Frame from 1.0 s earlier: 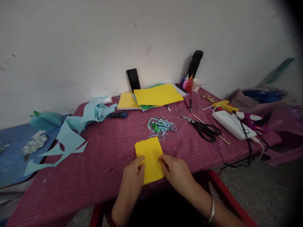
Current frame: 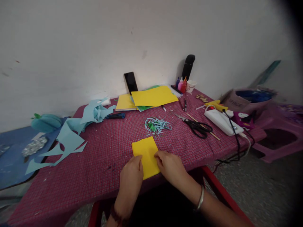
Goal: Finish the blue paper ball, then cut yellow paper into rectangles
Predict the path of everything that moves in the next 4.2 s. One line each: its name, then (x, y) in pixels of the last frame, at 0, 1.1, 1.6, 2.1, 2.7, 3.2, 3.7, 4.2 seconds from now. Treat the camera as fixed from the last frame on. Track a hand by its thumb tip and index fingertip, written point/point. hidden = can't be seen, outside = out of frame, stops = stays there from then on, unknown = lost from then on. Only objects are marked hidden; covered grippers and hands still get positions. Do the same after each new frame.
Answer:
yellow paper strip: (147, 157) (146, 156) (146, 154) (154, 162) (146, 178) (150, 192) (137, 185) (128, 186)
yellow paper strip: (147, 157) (146, 156) (146, 154) (154, 162) (146, 178) (150, 192) (137, 185) (128, 186)
left hand: (137, 162)/(142, 159) (144, 182)/(152, 172) (139, 177)/(146, 171) (138, 177)/(147, 168) (132, 176)/(133, 167) (134, 195)/(134, 184) (123, 198)/(142, 163) (142, 182)/(148, 173)
right hand: (159, 158)/(155, 158) (157, 161)/(155, 160) (161, 170)/(158, 170) (161, 162)/(155, 159) (163, 175)/(156, 169) (171, 184)/(163, 178) (167, 185)/(164, 196) (153, 198)/(149, 200)

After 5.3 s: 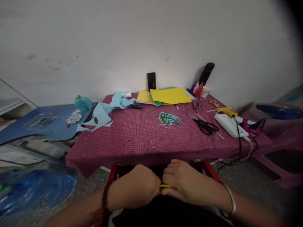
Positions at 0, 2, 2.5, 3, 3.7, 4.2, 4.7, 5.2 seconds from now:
yellow paper strip: (164, 186) (145, 158) (159, 145) (163, 141) (160, 139) (161, 140) stops
yellow paper strip: (164, 186) (145, 158) (159, 145) (163, 141) (160, 139) (161, 140) stops
right hand: (159, 191)/(165, 189) (186, 161)/(168, 148) (173, 144)/(170, 138) (176, 137)/(171, 136) (180, 136)/(176, 131) (187, 132)/(183, 128) (193, 135)/(180, 125) (184, 134)/(178, 127)

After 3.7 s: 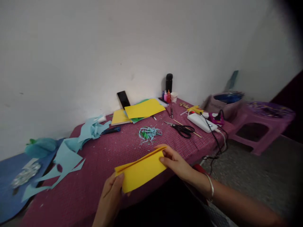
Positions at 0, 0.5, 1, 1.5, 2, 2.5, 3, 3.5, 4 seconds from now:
yellow paper strip: (142, 170) (143, 170) (146, 168) (145, 170) (145, 169) (145, 169) (144, 172) (147, 173) (148, 173)
yellow paper strip: (142, 170) (143, 170) (146, 168) (145, 170) (145, 169) (145, 169) (144, 172) (147, 173) (148, 177)
left hand: (123, 173)/(126, 174) (121, 170)/(123, 172) (126, 169)/(128, 171) (129, 172)/(129, 172) (131, 174)/(132, 178) (133, 175)/(131, 171) (134, 179)/(132, 168) (134, 174)/(135, 169) (135, 177)/(141, 175)
right hand: (160, 159)/(156, 152) (165, 152)/(162, 147) (169, 156)/(157, 145) (163, 155)/(156, 147) (165, 165)/(156, 150) (164, 165)/(156, 151) (161, 158)/(156, 151) (160, 160)/(155, 153) (159, 161)/(155, 152)

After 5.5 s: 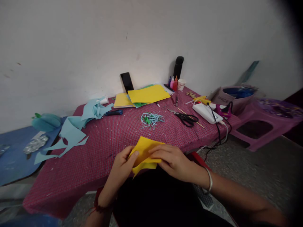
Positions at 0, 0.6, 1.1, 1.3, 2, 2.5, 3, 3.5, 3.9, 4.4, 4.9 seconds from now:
yellow paper strip: (144, 153) (150, 151) (148, 143) (147, 141) stops
left hand: (138, 151)/(141, 152) (129, 148)/(131, 146) (116, 145)/(115, 143) (117, 144)/(116, 144) (129, 152)/(131, 147) (140, 160)/(136, 148) stops
right hand: (157, 160)/(149, 160) (162, 145)/(163, 147) (170, 132)/(168, 129) (172, 122)/(168, 120) (171, 131)/(167, 125) (170, 129)/(166, 123) stops

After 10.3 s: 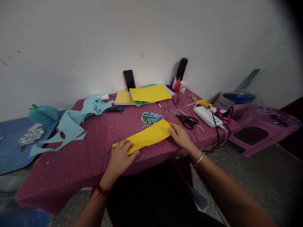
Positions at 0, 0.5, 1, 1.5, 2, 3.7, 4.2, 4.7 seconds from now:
yellow paper strip: (144, 137) (143, 137) (144, 135) (139, 126) (131, 122) (144, 139) (137, 120) (138, 120)
yellow paper strip: hidden hidden hidden (140, 142) (146, 142) stops
left hand: (138, 151)/(134, 146) (138, 150)/(134, 145) (139, 151)/(135, 147) (127, 132)/(125, 139) (119, 125)/(116, 128) (119, 155)/(125, 147) (117, 124)/(117, 123) (118, 125)/(117, 125)
right hand: (169, 129)/(167, 124) (160, 135)/(160, 124) (142, 143)/(139, 144) (147, 156)/(140, 149) (149, 155)/(143, 149) (187, 112)/(182, 117) (167, 110)/(161, 115) (161, 114)/(162, 115)

